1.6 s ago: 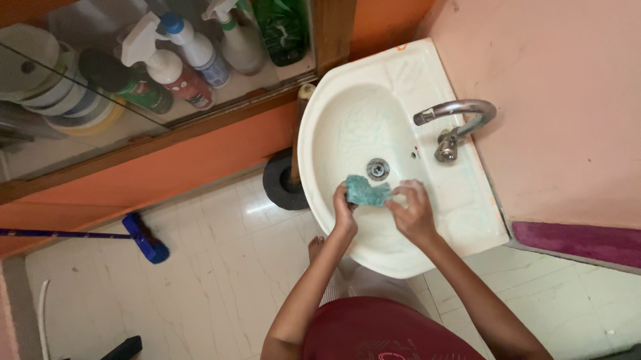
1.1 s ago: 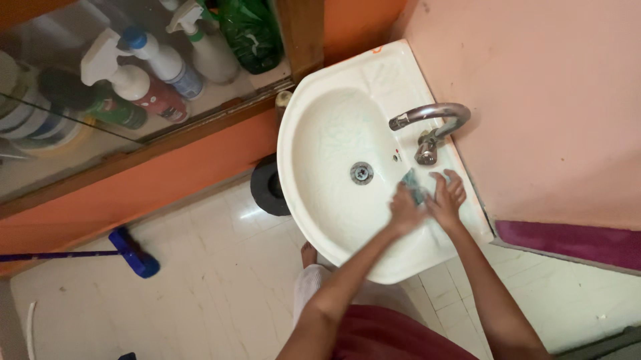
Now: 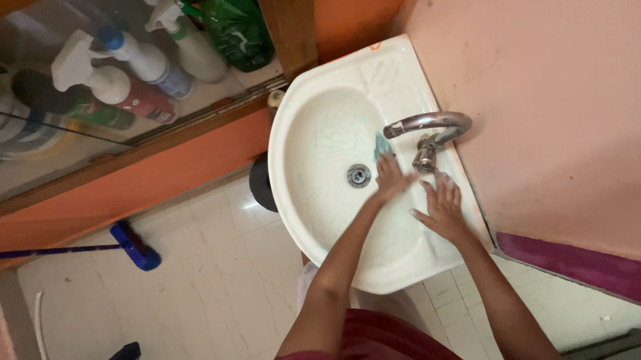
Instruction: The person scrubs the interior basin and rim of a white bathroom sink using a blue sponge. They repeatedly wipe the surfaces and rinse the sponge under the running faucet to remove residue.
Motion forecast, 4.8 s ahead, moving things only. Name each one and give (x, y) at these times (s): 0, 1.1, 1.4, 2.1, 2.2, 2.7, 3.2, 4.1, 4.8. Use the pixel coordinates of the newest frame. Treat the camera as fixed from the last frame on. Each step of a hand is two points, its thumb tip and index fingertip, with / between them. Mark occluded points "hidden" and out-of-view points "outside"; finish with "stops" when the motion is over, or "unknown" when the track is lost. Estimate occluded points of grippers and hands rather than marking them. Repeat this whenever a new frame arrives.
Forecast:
blue-green scrubbing sponge: (384, 151) (396, 182) (405, 141) (425, 201) (421, 209) (347, 212) (341, 205) (316, 217) (335, 104)
left hand: (419, 174)/(387, 153) (423, 242)/(399, 191) (411, 201)/(412, 147) (442, 267)/(433, 209) (442, 272)/(427, 217) (364, 260)/(355, 216) (316, 179)/(277, 148) (262, 167)/(281, 156) (269, 165)/(288, 167)
right hand: (413, 210)/(425, 180) (414, 196)/(424, 172) (416, 198)/(426, 173) (433, 221)/(425, 203) (430, 224)/(421, 208) (376, 235)/(370, 223) (344, 230)/(348, 208) (314, 234)/(319, 210) (325, 100)/(347, 79)

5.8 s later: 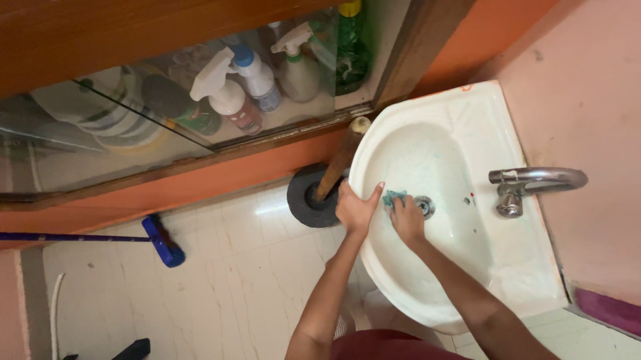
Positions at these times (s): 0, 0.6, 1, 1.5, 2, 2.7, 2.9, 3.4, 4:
blue-green scrubbing sponge: (395, 200) (385, 156) (388, 175) (385, 159) (419, 125) (489, 111) (414, 111) (494, 120) (493, 145)
left hand: (383, 184)/(352, 181) (388, 189)/(349, 177) (388, 195)/(345, 175) (392, 196)/(360, 155) (384, 191)/(359, 158) (381, 186)/(358, 155) (381, 187)/(355, 154) stops
right hand: (390, 210)/(396, 198) (388, 185)/(386, 160) (373, 209)/(372, 182) (379, 194)/(382, 164) (388, 154)/(407, 122) (434, 117)/(467, 104) (376, 151)/(392, 121) (449, 132)/(480, 118) (463, 157)/(487, 146)

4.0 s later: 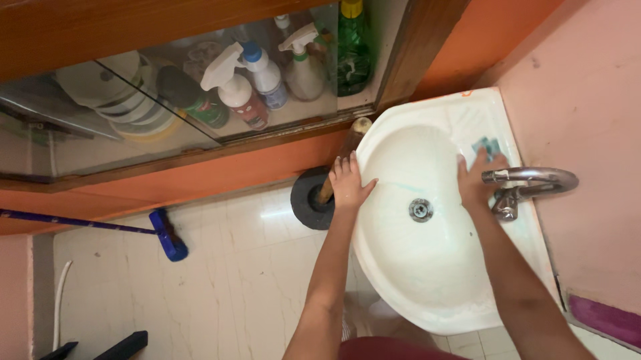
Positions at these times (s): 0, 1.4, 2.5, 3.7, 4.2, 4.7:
blue-green scrubbing sponge: (487, 149) (482, 108) (463, 125) (447, 116) (415, 121) (387, 125)
left hand: (376, 182)/(351, 153) (375, 181)/(351, 155) (377, 177)/(353, 153) (382, 175)/(359, 140) stops
right hand: (457, 160)/(481, 151) (438, 123)/(469, 105) (423, 150)/(453, 128) (412, 155)/(430, 118) (402, 166)/(410, 130) (373, 173)/(379, 137)

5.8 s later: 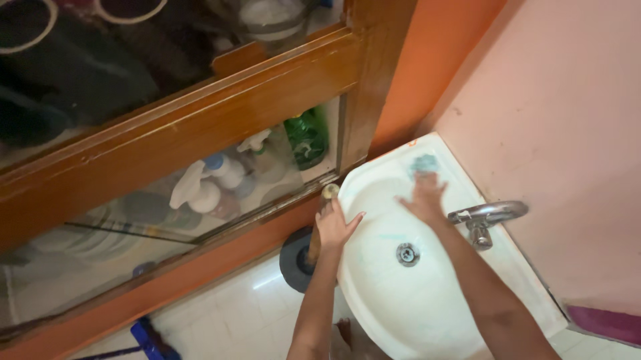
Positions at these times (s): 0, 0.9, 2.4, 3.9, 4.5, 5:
blue-green scrubbing sponge: (425, 166) (351, 187) (394, 160) (361, 205) (363, 216) (388, 232)
left hand: (364, 214)/(333, 194) (356, 231)/(324, 228) (364, 236)/(328, 225) (339, 235)/(328, 229) (372, 241)/(332, 225) (370, 240)/(330, 223)
right hand: (394, 199)/(417, 171) (357, 231)/(353, 195) (377, 199)/(390, 166) (369, 251)/(357, 215) (364, 221)/(366, 206) (399, 229)/(396, 223)

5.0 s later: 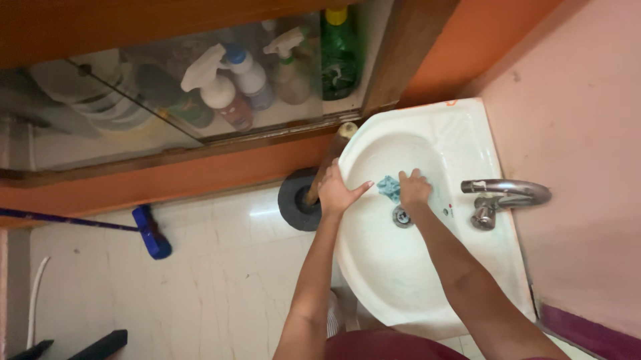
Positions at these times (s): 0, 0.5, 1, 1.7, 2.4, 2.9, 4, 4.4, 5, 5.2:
blue-green scrubbing sponge: (391, 188) (396, 210) (361, 214) (386, 138) (419, 116) (454, 120) (452, 130) (469, 147) (467, 159) (441, 131)
right hand: (403, 187)/(402, 181) (398, 208)/(396, 198) (366, 213)/(361, 201) (382, 148)/(382, 132) (392, 154)/(416, 117) (416, 154)/(452, 119) (422, 151)/(445, 130) (430, 163)/(466, 141) (423, 176)/(458, 154) (407, 158)/(434, 123)

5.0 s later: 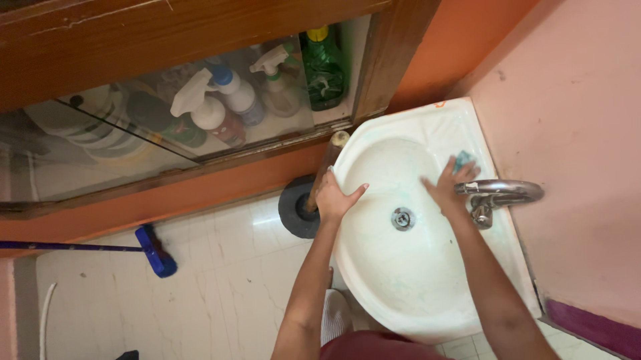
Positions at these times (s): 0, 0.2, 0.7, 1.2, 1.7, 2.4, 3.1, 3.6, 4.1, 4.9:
blue-green scrubbing sponge: (463, 162) (435, 135) (445, 127) (465, 117) (354, 159) (349, 150) (359, 140) (336, 185) (337, 249) (339, 162)
left hand: (366, 186)/(329, 167) (365, 186)/(328, 166) (364, 185)/(329, 167) (368, 185)/(331, 165) (366, 184)/(332, 167) (321, 200)/(324, 195) (329, 200)/(323, 201) (307, 213)/(322, 210) (301, 220)/(313, 216) (315, 192)/(297, 177)
right hand: (420, 180)/(454, 157) (403, 163)/(428, 128) (412, 139)/(441, 123) (441, 130)/(462, 112) (360, 189)/(352, 165) (347, 184)/(345, 154) (347, 172)/(352, 144) (336, 218)/(333, 190) (346, 277)/(338, 262) (333, 186)/(332, 169)

